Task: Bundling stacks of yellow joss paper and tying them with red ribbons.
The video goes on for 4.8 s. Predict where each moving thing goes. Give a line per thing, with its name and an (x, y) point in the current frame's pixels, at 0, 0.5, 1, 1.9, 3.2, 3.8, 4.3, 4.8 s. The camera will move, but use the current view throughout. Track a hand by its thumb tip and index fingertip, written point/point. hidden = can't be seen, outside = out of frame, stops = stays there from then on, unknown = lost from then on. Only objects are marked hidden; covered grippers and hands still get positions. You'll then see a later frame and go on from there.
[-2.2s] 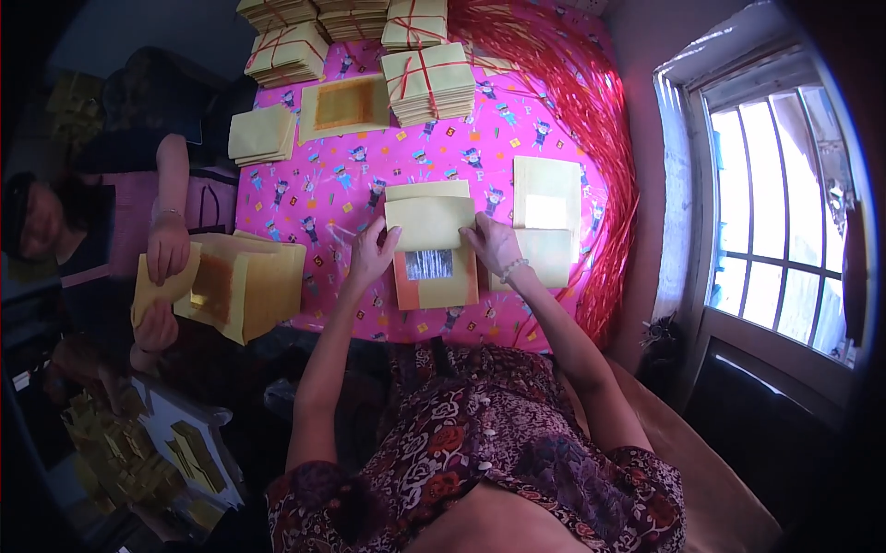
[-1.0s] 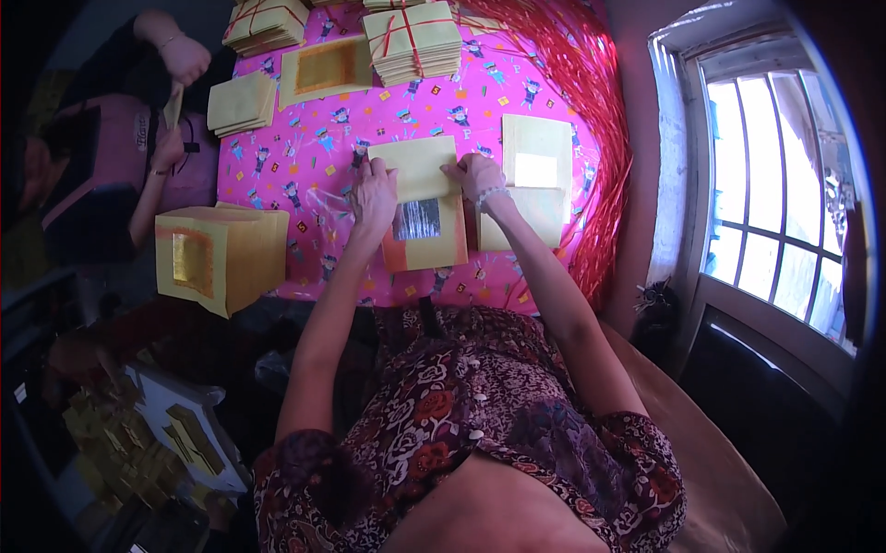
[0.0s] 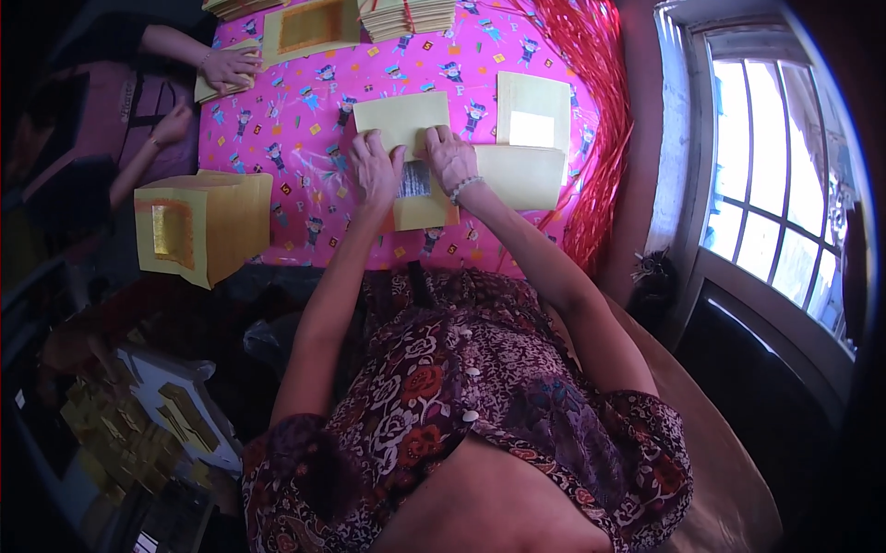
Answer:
yellow joss paper sheaf with silver foil: (403, 124) (403, 125) (401, 127) (501, 160) (515, 174) stops
yellow joss paper sheaf with silver foil: (421, 196) (421, 196) (421, 196) (421, 196) (421, 196) (421, 196) (411, 179) (411, 180)
left hand: (403, 147)/(376, 130) (390, 156)/(381, 153) (381, 152)/(373, 154) (462, 176)/(457, 157) (477, 177)/(470, 140) (402, 224)/(399, 196) (388, 227)/(389, 205) (386, 222)/(385, 211)
right hand: (417, 153)/(432, 141) (417, 152)/(431, 140) (416, 160)/(425, 142) (535, 174)/(541, 163) (533, 181)/(548, 169) (462, 213)/(465, 191) (445, 212)/(453, 204) (443, 199)/(455, 195)

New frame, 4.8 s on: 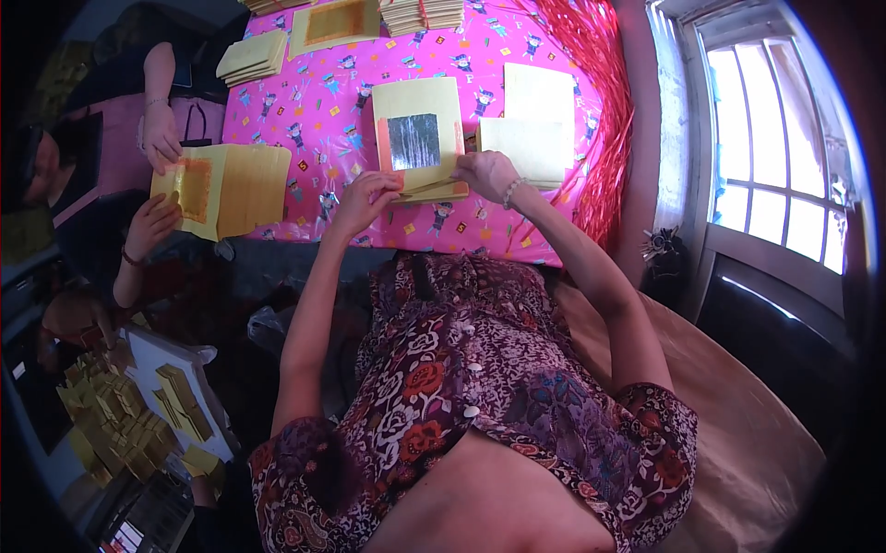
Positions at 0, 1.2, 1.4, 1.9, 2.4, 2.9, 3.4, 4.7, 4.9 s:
yellow joss paper sheaf with silver foil: (419, 137) (411, 103) (415, 100) (416, 103) (416, 106) (417, 104) (416, 107) (451, 89) (490, 120)
left hand: (396, 195)/(396, 186) (385, 131)/(379, 125) (387, 127)/(378, 129) (388, 125)/(373, 119) (397, 125)/(384, 115) (421, 134)/(396, 122) (415, 137)/(389, 122) (407, 114)/(401, 101) (450, 134)/(445, 115)
right hand: (453, 175)/(464, 174) (447, 132)/(461, 125) (448, 127)/(465, 127) (447, 125)/(465, 128) (445, 124)/(464, 126) (433, 139)/(442, 129) (434, 144)/(440, 134) (501, 106)/(514, 102) (532, 131)/(539, 130)

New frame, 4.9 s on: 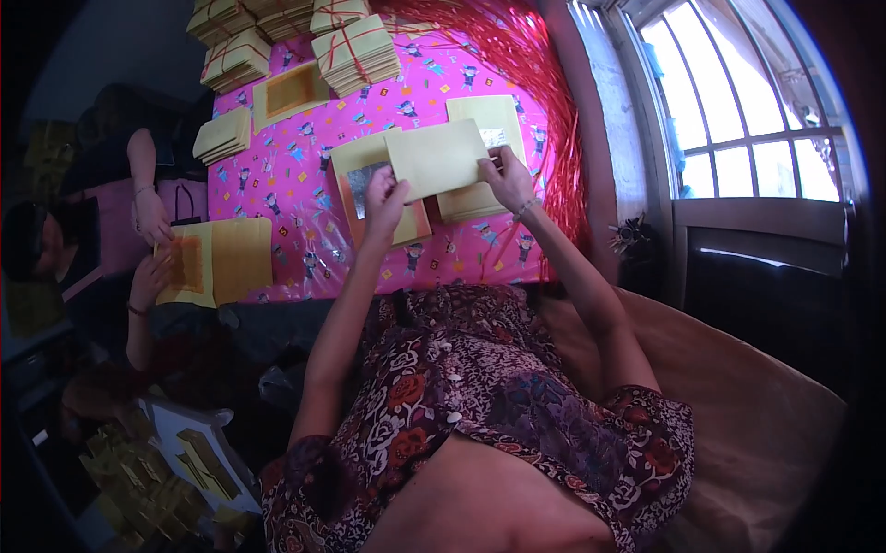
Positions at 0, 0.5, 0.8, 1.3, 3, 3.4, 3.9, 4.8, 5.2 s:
yellow joss paper sheaf with silver foil: (436, 159) (473, 183) (471, 186) (472, 187) (476, 177) stops
yellow joss paper sheaf with silver foil: (363, 187) (363, 187) (363, 187) (363, 187) (370, 189) (368, 189) (367, 184) (366, 158) (368, 157)
left hand: (405, 180)/(398, 163) (443, 200)/(431, 190) (443, 204)/(432, 186) (447, 205)/(432, 188) (374, 253)/(370, 231) (372, 253)/(369, 233) (357, 235)/(359, 214) (352, 179)/(344, 181) (354, 176)/(342, 173)
right hand: (482, 160)/(490, 156) (505, 189)/(514, 190) (506, 193)/(514, 188) (507, 190)/(513, 194) (423, 234)/(428, 227) (419, 227)/(428, 219) (417, 213)/(426, 204) (405, 163)/(423, 162) (405, 163)/(424, 163)

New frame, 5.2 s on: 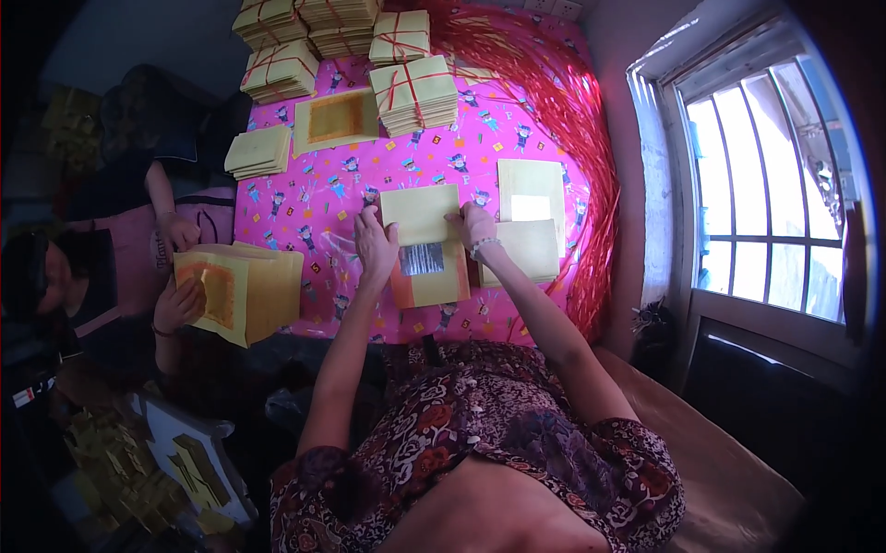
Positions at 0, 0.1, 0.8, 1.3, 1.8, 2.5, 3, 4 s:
yellow joss paper sheaf with silver foil: (421, 216) (420, 214) (420, 214) (418, 213) (410, 203) (510, 246) (508, 249) (520, 246)
left hand: (395, 223)/(383, 218) (398, 223)/(386, 216) (425, 238)/(404, 230) (404, 229)/(392, 225) (380, 221)/(378, 213) (482, 260)/(473, 248) (484, 262)/(474, 242) (413, 307)/(410, 279)
right hand: (447, 215)/(464, 216) (446, 214)/(465, 216) (436, 242)/(443, 233) (434, 243)/(438, 230) (433, 230)/(439, 215) (539, 257)/(547, 252) (535, 261)/(547, 254) (457, 297)/(457, 283)

